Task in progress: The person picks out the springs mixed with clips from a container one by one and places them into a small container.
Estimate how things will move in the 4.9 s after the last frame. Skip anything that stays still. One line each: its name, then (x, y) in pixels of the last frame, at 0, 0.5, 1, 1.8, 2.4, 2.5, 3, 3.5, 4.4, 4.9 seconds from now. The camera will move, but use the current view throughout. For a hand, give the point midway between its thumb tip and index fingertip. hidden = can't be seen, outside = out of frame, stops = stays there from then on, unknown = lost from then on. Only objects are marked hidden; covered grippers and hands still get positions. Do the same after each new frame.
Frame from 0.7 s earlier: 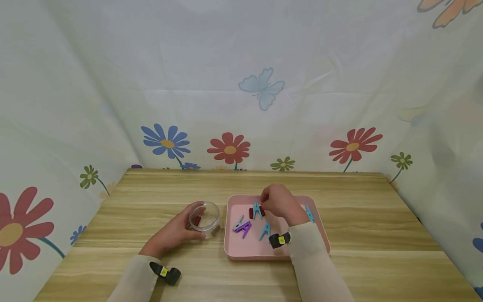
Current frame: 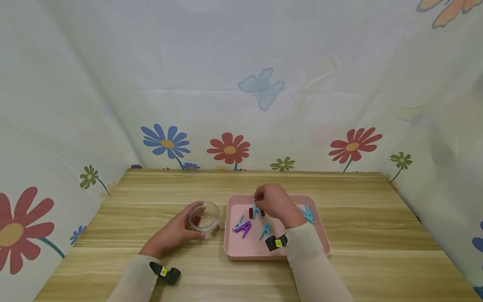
dark brown spring: hidden (255, 198) (251, 198) (245, 199) (241, 199) (240, 200) (237, 200) (234, 201) (231, 203) (229, 204)
right hand: (250, 200) (246, 200) (241, 199) (235, 200) (232, 201) (231, 201) (228, 202) (225, 202) (222, 204) (220, 205)

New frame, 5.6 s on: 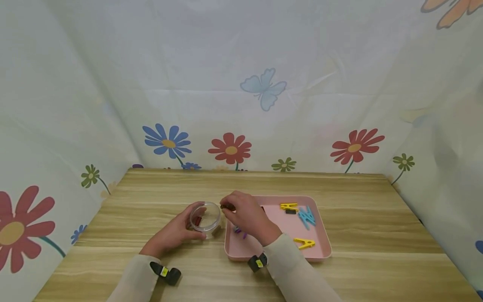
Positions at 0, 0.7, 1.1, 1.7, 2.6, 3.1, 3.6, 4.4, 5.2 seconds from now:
dark brown spring: (226, 207) (222, 210) (220, 211) (217, 214) (214, 217) (212, 219) (212, 220) (203, 219) (203, 219)
right hand: (217, 207) (213, 210) (210, 212) (208, 215) stops

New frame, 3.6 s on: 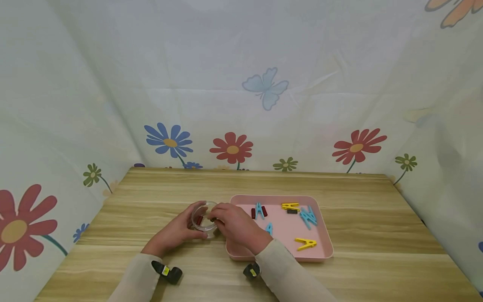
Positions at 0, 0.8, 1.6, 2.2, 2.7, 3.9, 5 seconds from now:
right hand: (208, 218) (208, 218) (208, 215) (210, 213) (214, 209) (229, 194) (244, 186)

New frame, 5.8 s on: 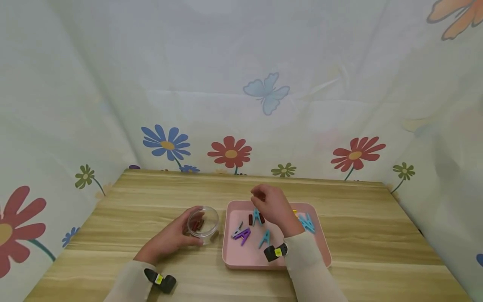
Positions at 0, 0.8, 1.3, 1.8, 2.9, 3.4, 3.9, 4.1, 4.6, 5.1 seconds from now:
right hand: (246, 194) (250, 199) (250, 205) (252, 208) (255, 217) (258, 220) (258, 219) (259, 219) (257, 215) (255, 213)

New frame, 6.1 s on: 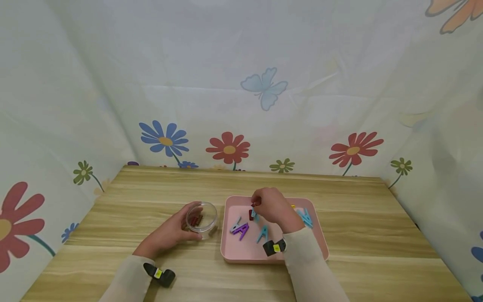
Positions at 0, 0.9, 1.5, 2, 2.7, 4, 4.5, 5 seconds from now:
dark red spring: (254, 205) (247, 205) (242, 204) (237, 206) (232, 207) (223, 208) (220, 210) (214, 215)
right hand: (248, 205) (240, 206) (234, 205) (229, 205) (223, 207) (215, 208) (213, 210) (207, 215)

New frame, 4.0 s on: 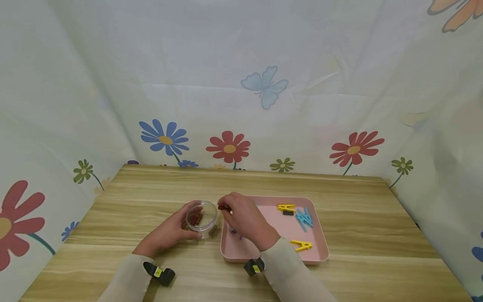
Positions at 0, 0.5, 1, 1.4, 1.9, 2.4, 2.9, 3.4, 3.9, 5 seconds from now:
dark red spring: (223, 207) (220, 210) (214, 214) (212, 216) stops
right hand: (215, 207) (213, 209) (207, 214) (206, 216) (205, 216) (205, 216) (207, 212) (212, 207) (220, 200) (241, 190)

